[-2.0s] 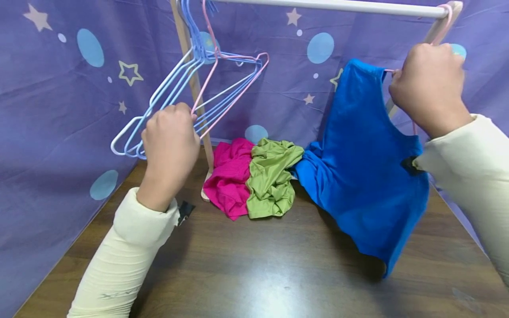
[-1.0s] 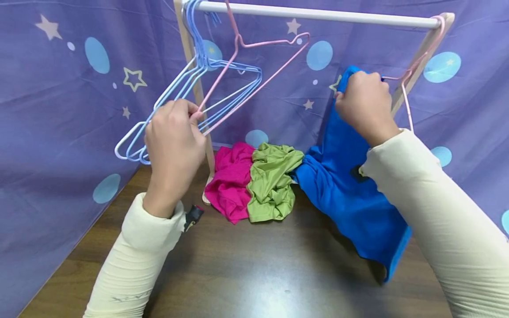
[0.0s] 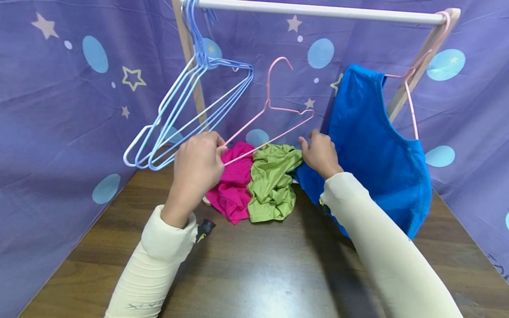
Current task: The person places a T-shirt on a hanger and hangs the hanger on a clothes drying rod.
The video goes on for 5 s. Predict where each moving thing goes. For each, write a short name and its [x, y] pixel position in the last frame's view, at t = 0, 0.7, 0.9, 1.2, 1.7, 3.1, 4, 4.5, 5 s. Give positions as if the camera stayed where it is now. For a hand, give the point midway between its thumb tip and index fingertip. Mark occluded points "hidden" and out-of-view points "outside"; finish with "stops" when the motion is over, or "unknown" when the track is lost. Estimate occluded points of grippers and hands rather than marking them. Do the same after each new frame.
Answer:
pink wire hanger: [266, 124] [258, 134] [257, 131] [254, 127] [256, 129] [262, 130] [261, 128] stops
left hand: [218, 148] [214, 154] [213, 152] [211, 151] [212, 152] [213, 153] [212, 151] [211, 150] [206, 148]
right hand: [299, 138] [281, 156] [286, 160] [300, 153] [289, 158] [302, 163] [292, 158] [311, 176] [321, 151]

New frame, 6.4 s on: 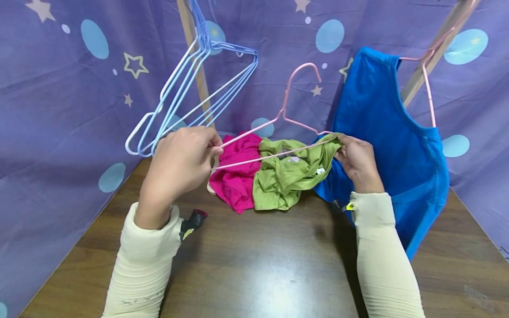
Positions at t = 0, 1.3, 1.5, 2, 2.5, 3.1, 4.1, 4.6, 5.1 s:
pink wire hanger: [279, 135] [290, 141] [293, 138] [287, 136] [284, 133] [288, 135] [296, 137] [300, 135] [303, 137]
left hand: [211, 150] [227, 158] [231, 157] [228, 145] [227, 140] [231, 138] [231, 140] [237, 138] [241, 140]
right hand: [331, 134] [334, 137] [335, 131] [331, 135] [325, 135] [315, 133] [307, 129] [310, 127] [303, 127]

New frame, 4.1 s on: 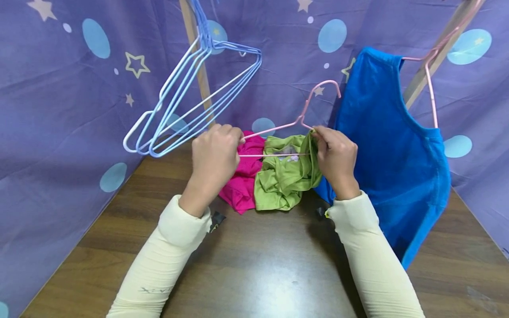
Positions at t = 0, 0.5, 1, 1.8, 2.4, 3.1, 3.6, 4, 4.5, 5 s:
pink wire hanger: [297, 137] [302, 136] [305, 137] [307, 135] [310, 134] [310, 134] [312, 135] [315, 134] [326, 128] [331, 122]
green T-shirt: [284, 173] [285, 173] [283, 173] [292, 177] [290, 163] [286, 162] [290, 163] [295, 168] [291, 168] [286, 160]
left hand: [232, 140] [238, 138] [242, 140] [286, 160] [301, 189] [305, 177] [308, 191] [282, 193] [268, 181] [258, 155]
right hand: [308, 129] [311, 127] [304, 127] [311, 126] [313, 126] [313, 125] [314, 126] [320, 124] [332, 121] [339, 121]

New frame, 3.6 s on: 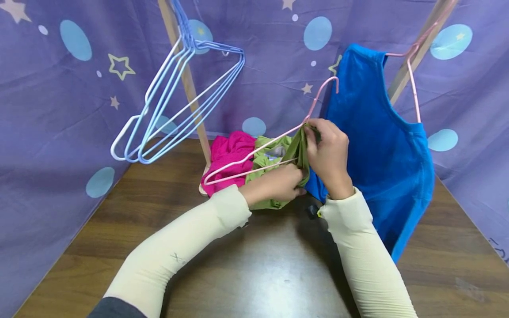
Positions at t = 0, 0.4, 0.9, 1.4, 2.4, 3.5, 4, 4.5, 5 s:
pink wire hanger: [299, 133] [302, 132] [312, 125] [318, 120] [322, 118] [310, 125] stops
green T-shirt: [279, 162] [284, 166] [280, 167] [274, 159] [264, 155] [262, 165] [260, 164] [262, 167] [266, 167]
left hand: [298, 189] [272, 192] [257, 181] [246, 155] [226, 122] [253, 129] [228, 123] [234, 121] [253, 120]
right hand: [300, 124] [307, 122] [318, 119] [326, 119] [334, 121] [315, 123] [322, 122] [318, 121] [315, 122]

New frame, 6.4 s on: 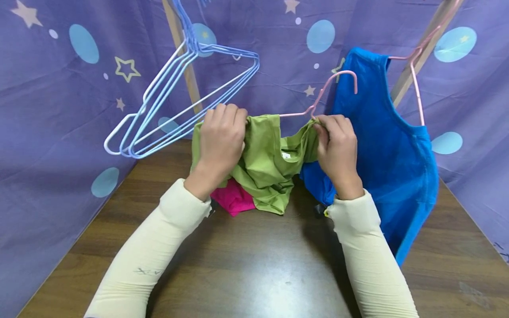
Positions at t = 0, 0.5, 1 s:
pink wire hanger: [305, 122] [295, 109] [288, 104]
left hand: [232, 116] [221, 110] [212, 110]
right hand: [311, 120] [323, 118] [325, 120]

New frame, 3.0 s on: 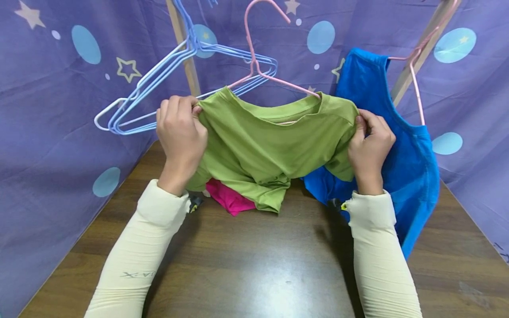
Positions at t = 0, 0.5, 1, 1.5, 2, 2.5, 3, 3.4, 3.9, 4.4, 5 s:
pink wire hanger: [260, 87] [263, 90] [278, 104] [286, 101] [296, 96] [294, 95] [295, 95] [286, 97] [277, 102] [269, 100] [267, 98]
green T-shirt: [266, 148] [267, 148] [261, 159] [263, 157] [265, 153] [265, 152] [265, 152] [264, 156] [263, 156] stops
left hand: [190, 104] [193, 107] [205, 112] [211, 113] [194, 111] [208, 108] [206, 109] [226, 106] [217, 107] [212, 107] [211, 105]
right hand: [352, 111] [348, 106] [319, 117] [329, 117] [340, 114] [338, 114] [339, 113] [333, 114] [320, 121] [325, 120] [336, 117]

